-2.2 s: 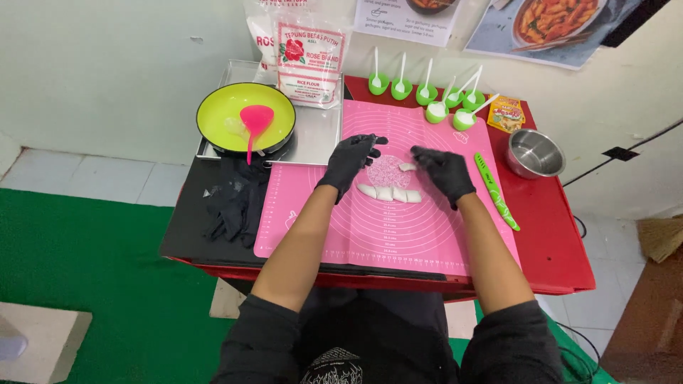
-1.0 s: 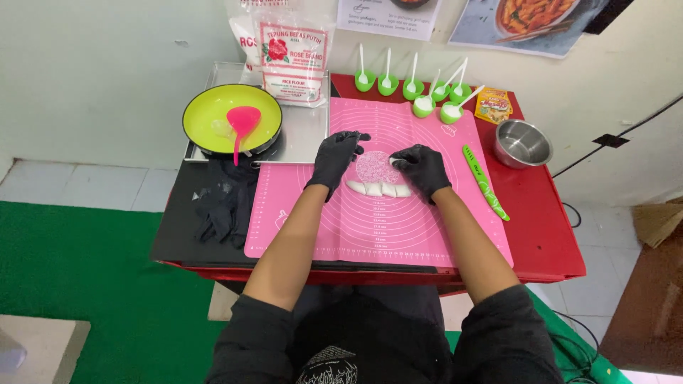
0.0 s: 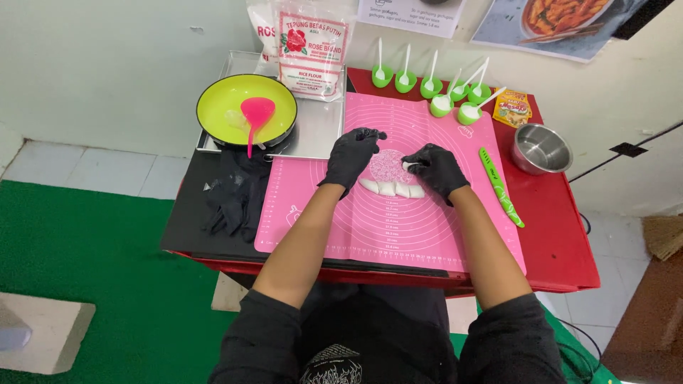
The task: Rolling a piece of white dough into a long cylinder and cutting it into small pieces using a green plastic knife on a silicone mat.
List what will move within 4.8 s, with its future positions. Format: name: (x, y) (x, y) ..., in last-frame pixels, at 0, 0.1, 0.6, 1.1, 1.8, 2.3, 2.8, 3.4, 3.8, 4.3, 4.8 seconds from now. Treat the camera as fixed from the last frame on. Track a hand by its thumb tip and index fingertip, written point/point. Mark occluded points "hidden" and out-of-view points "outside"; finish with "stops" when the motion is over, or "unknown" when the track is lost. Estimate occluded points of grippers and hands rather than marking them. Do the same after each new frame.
left hand: (380, 135)/(380, 141) (382, 140)/(380, 143) (385, 151)/(382, 151) (384, 152)/(382, 152) (385, 151)/(382, 151) (383, 146)/(382, 146) (380, 139)/(378, 139) (379, 137)/(375, 139) (376, 132)/(365, 134) stops
right hand: (408, 171)/(404, 160) (407, 165)/(403, 154) (406, 166)/(401, 156) (403, 167)/(400, 160) (406, 155)/(404, 157) (405, 169)/(402, 160) (408, 162)/(399, 154) (379, 151)/(375, 131) (377, 122)/(374, 98) (377, 153)/(372, 128) (377, 138)/(367, 112)

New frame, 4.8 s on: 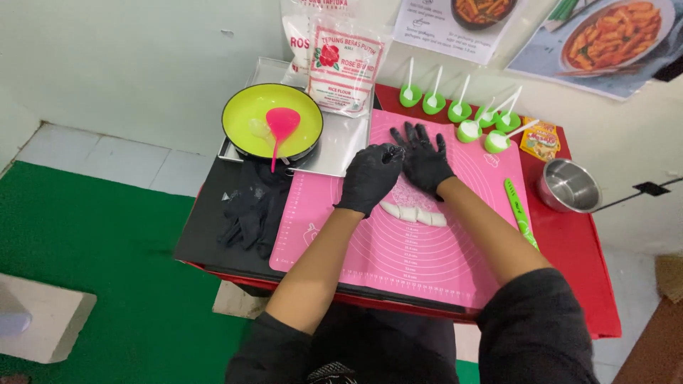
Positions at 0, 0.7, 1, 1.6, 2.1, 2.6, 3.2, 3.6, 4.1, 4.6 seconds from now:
right hand: (399, 158)/(391, 130) (400, 146)/(394, 116) (395, 175)/(387, 146) (436, 123)/(426, 101) (405, 154)/(398, 131) (407, 152)/(402, 127) (401, 142)/(401, 120) (464, 133)/(451, 117) (411, 144)/(409, 120) (414, 174)/(408, 148)

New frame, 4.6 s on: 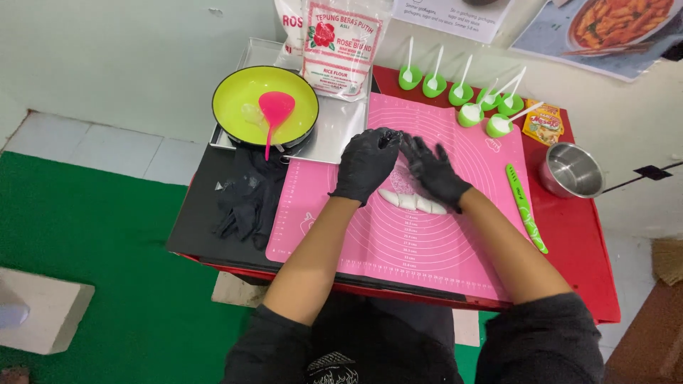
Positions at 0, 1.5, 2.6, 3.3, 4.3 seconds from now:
left hand: (401, 139)/(392, 141) (401, 137)/(392, 138) (401, 138)/(393, 141) (419, 153)/(405, 138) (414, 159)/(403, 141)
right hand: (413, 161)/(407, 134) (468, 137)/(453, 111) (393, 165)/(397, 129) (399, 166)/(395, 135) (398, 167)/(396, 140)

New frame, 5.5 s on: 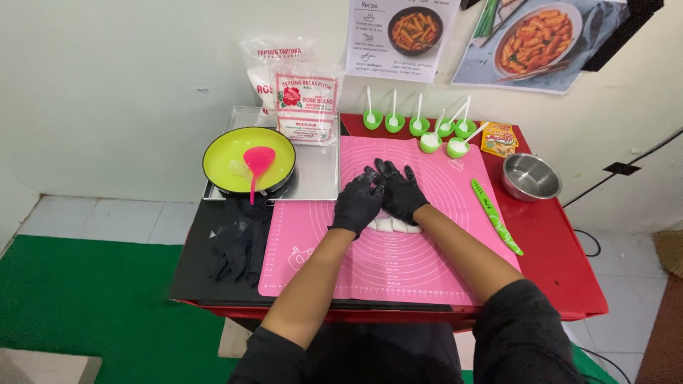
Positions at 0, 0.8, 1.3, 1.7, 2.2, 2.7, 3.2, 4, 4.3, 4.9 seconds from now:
left hand: (381, 187)/(373, 175) (382, 184)/(378, 174) (382, 181)/(374, 180) (376, 173)/(372, 171) (376, 173)/(370, 172) (375, 174)/(371, 172) (367, 172)/(360, 163) (369, 171)/(356, 159) (366, 174)/(355, 164) (370, 178)/(359, 164)
right hand: (377, 193)/(367, 173) (370, 174)/(366, 153) (377, 183)/(369, 166) (397, 187)/(396, 172) (392, 204)/(394, 193) (388, 175)/(385, 160) (374, 173)/(369, 155) (371, 191)/(366, 171) (373, 178)/(370, 161) (374, 189)/(369, 169)

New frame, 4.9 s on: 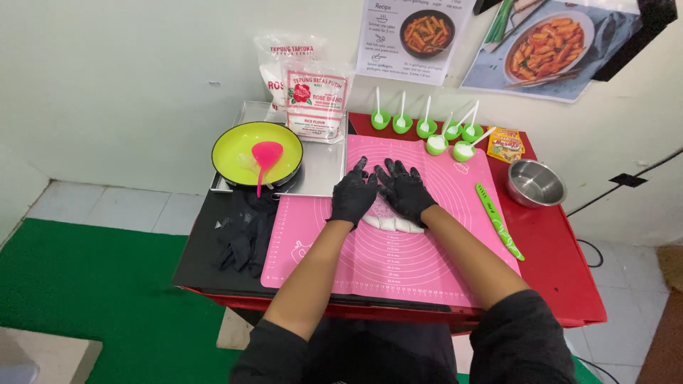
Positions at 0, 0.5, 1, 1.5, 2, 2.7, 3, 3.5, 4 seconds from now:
right hand: (379, 188)/(375, 168) (379, 177)/(377, 159) (393, 153)/(387, 140) (377, 188)/(375, 167) (407, 157)/(404, 142) (399, 161)/(397, 146) (395, 181)/(394, 163) (402, 159)/(403, 145) (398, 176)/(397, 159)

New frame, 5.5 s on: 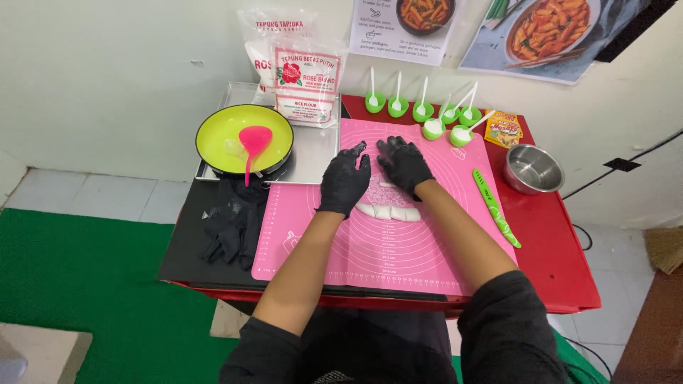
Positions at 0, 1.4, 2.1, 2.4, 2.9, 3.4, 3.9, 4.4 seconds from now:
right hand: (376, 158)/(378, 141) (380, 159)/(382, 140) (377, 169)/(377, 148) (382, 154)/(384, 136) (371, 152)/(372, 134) (374, 176)/(368, 151) (373, 168)/(368, 146) (371, 143)/(376, 125)

